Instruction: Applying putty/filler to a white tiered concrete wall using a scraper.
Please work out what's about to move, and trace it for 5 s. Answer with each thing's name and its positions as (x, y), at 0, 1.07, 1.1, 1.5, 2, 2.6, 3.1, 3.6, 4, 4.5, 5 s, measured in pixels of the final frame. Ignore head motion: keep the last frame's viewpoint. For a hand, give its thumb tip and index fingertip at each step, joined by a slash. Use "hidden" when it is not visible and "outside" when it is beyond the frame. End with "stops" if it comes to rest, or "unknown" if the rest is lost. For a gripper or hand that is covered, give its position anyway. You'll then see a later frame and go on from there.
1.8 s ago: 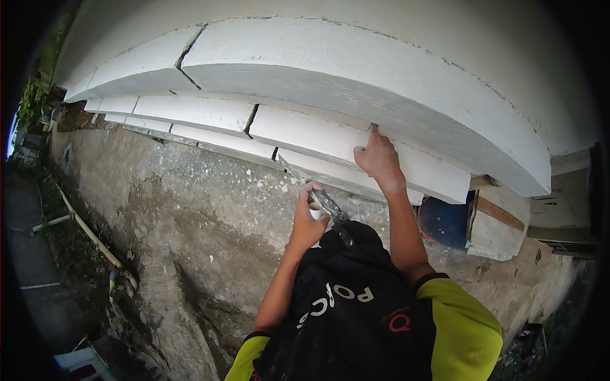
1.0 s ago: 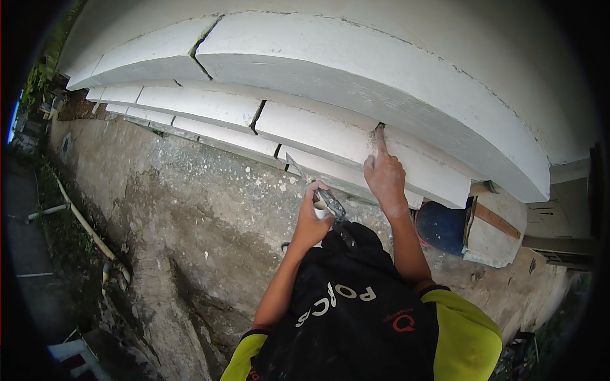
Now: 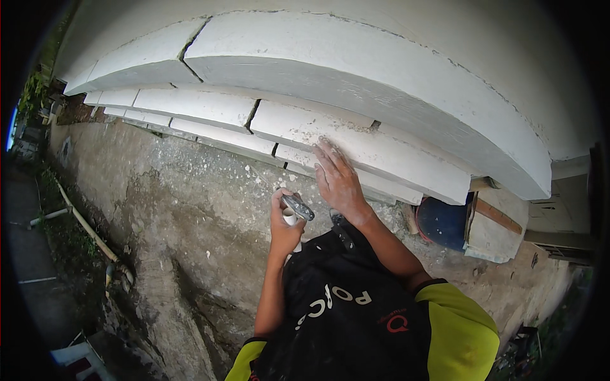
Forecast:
putty knife with dark handle: (292, 202) (261, 209) (263, 208) (262, 209) (260, 204) (238, 206) (239, 223) (248, 223) (252, 213) (247, 211) (268, 204)
small white rolled tube: (290, 218) (263, 226) (265, 224) (264, 225) (264, 222) (246, 225) (244, 237) (253, 237) (256, 228) (254, 227) (272, 221)
left hand: (303, 221)/(289, 194) (278, 224)/(257, 202) (278, 224)/(257, 201) (278, 224)/(256, 202) (277, 222)/(256, 197) (257, 226)/(234, 200) (256, 234)/(231, 214) (265, 234)/(239, 216) (268, 224)/(244, 207) (266, 223)/(242, 204) (283, 221)/(264, 198)
right hand: (320, 168)/(320, 144) (325, 168)/(313, 142) (326, 163)/(314, 135) (392, 181)/(408, 158) (331, 183)/(339, 153) (290, 191)/(286, 158) (264, 171)/(255, 144) (314, 173)/(304, 148) (350, 165)/(342, 143) (379, 183)/(366, 161) (466, 206)/(481, 201)

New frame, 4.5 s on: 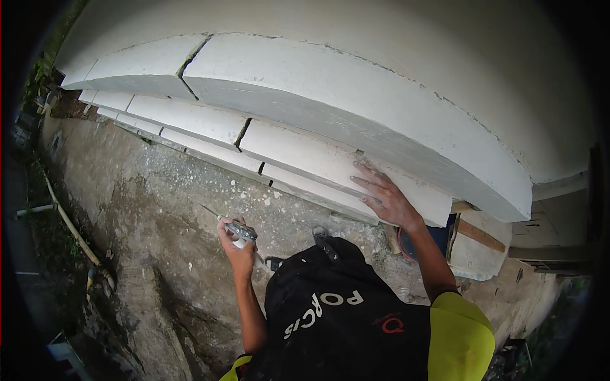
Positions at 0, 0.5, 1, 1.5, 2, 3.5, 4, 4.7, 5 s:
putty knife with dark handle: (233, 226) (253, 220) (254, 217) (241, 240) (240, 247) (213, 272) (213, 245) (369, 224) (406, 237)
small white rolled tube: (238, 242) (257, 237) (256, 233) (245, 253) (245, 260) (228, 282) (220, 260) hidden hidden
left hand: (251, 239)/(228, 219) (267, 237)/(249, 215) (270, 233)/(251, 212) (257, 250)/(236, 235) (255, 253)/(232, 241) (238, 274)/(214, 270) (227, 254)/(210, 242) (290, 187)/(296, 155) (360, 232)/(387, 221)
right hand: (362, 204)/(351, 183) (448, 228)/(463, 223) (321, 217)/(319, 187) (273, 195)/(262, 164) (251, 163)/(243, 137) (194, 143)/(189, 122) (217, 226)/(211, 223) (374, 249)/(374, 227) (405, 264)/(403, 244)

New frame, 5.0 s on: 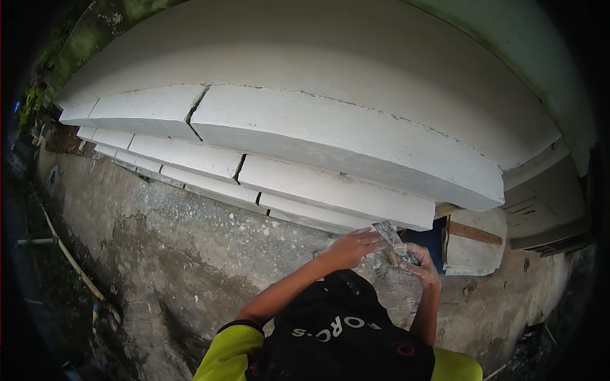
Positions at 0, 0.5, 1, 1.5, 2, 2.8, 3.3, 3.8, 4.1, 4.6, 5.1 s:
putty knife with dark handle: (396, 244) (405, 242) (424, 249) (413, 233) (429, 176) (353, 250) (355, 221) (350, 220) (378, 192) (290, 119) (265, 113)
small white rolled tube: hidden hidden hidden (333, 258) (268, 304) (220, 252) (136, 147) (175, 145) (213, 145) (185, 142) (193, 140)
left hand: (355, 246)/(378, 232) (376, 234)/(395, 211) (388, 230)/(403, 209) (337, 263)/(342, 244) (275, 298)/(264, 294) (225, 248)/(211, 222) (131, 167)/(128, 140) (132, 140)/(137, 106) (196, 147)/(214, 108) (185, 141)/(189, 102) (197, 137)/(190, 107)
right hand: (399, 267)/(395, 250) (418, 254)/(405, 242) (443, 257)/(437, 235) (436, 234)/(432, 215) (438, 208)/(433, 193) (369, 260)/(361, 243) (370, 229)/(360, 211) (365, 231)/(358, 212) (394, 218)/(392, 191) (322, 132)/(309, 114) (283, 125)/(274, 107)

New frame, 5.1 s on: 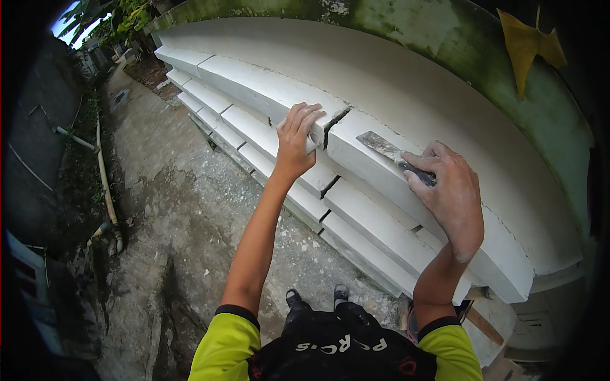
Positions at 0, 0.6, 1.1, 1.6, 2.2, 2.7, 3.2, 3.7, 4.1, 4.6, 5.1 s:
putty knife with dark handle: (398, 158) (414, 157) (399, 151) (391, 140) (429, 175) (429, 163) (472, 198) (460, 189) (477, 201) (483, 205) (503, 228)
small white rolled tube: (311, 143) (309, 145) (306, 143) (311, 143) (309, 142) (310, 142) (368, 187) (347, 168) stops
left hand: (313, 141)/(324, 113) (309, 140)/(321, 113) (306, 139)/(319, 112) (305, 141)/(320, 111) (306, 142)/(319, 112) (305, 141)/(320, 111) (353, 179)/(389, 153) (335, 168)/(357, 131) (338, 166)/(356, 132) stops
right hand: (410, 176)/(406, 156) (420, 171)/(421, 153) (415, 168)/(416, 154) (400, 158)/(401, 148) (431, 187)/(438, 169) (434, 177)/(443, 168) (474, 213)/(497, 203) (467, 209)/(488, 201) (480, 214)/(502, 202) (491, 216)/(513, 211) (526, 240)/(538, 241)

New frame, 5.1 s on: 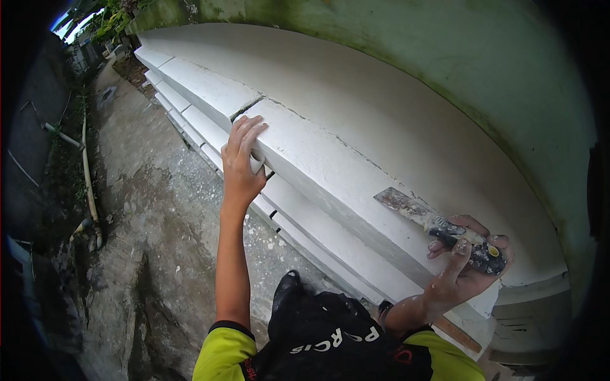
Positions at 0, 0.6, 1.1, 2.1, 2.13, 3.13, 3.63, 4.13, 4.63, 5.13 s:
putty knife with dark handle: (437, 225) (443, 227) (447, 192) (422, 196) (424, 196) (432, 220) (432, 235) (506, 305) (512, 296) (530, 290)
small white rolled tube: (256, 163) (299, 200) (304, 199) (305, 212) (306, 212) (308, 213) (302, 206) (386, 262) (346, 226) (340, 229)
left hand: (257, 159)/(264, 125) (293, 194)/(327, 163) (302, 195)/(328, 168) (299, 207)/(329, 180) (299, 207)/(330, 179) (298, 209)/(329, 182) (291, 203)/(326, 172) (369, 250)/(431, 248) (328, 224)/(378, 185) (329, 217)/(371, 190)
right hand: (471, 243)/(495, 244) (452, 236)/(489, 250) (464, 164)/(487, 180) (406, 159)/(414, 192) (406, 158)/(413, 190) (423, 176)/(427, 213) (465, 242)/(458, 276) (525, 339)/(531, 334) (537, 307)/(544, 310) (533, 289)/(551, 280)

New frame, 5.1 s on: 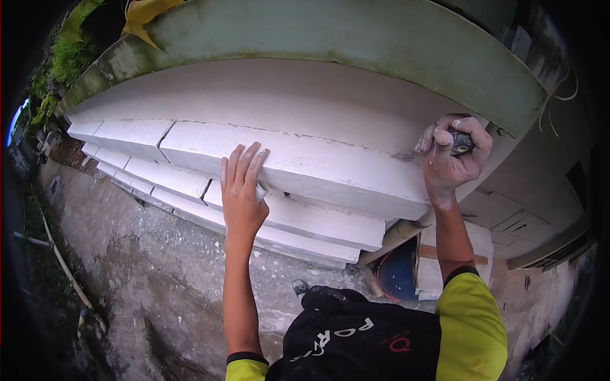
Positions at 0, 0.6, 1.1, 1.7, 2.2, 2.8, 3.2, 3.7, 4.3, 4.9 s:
putty knife with dark handle: (440, 148) (417, 129) (420, 128) (445, 144) (445, 153) (456, 157) (448, 145) (459, 169) (465, 192) (443, 182)
small white rolled tube: (259, 191) (302, 291) (312, 302) (322, 292) (318, 282) (307, 239) hidden hidden hidden hidden
left hand: (250, 188)/(266, 150) (302, 288)/(289, 263) (312, 298)/(298, 276) (322, 289)/(322, 265) (323, 278)/(320, 262) (301, 228)/(316, 199) (291, 185)/(315, 158) (293, 186)/(311, 158) (289, 186)/(305, 157) (286, 188)/(304, 160)
right hand: (439, 143)/(463, 129) (408, 107)/(413, 100) (401, 97)/(411, 92) (442, 115)/(454, 110) (440, 125)/(461, 123) (448, 122)/(464, 121) (449, 117)/(464, 114) (446, 135)/(484, 145) (493, 193)/(498, 190) (471, 181)/(476, 182)

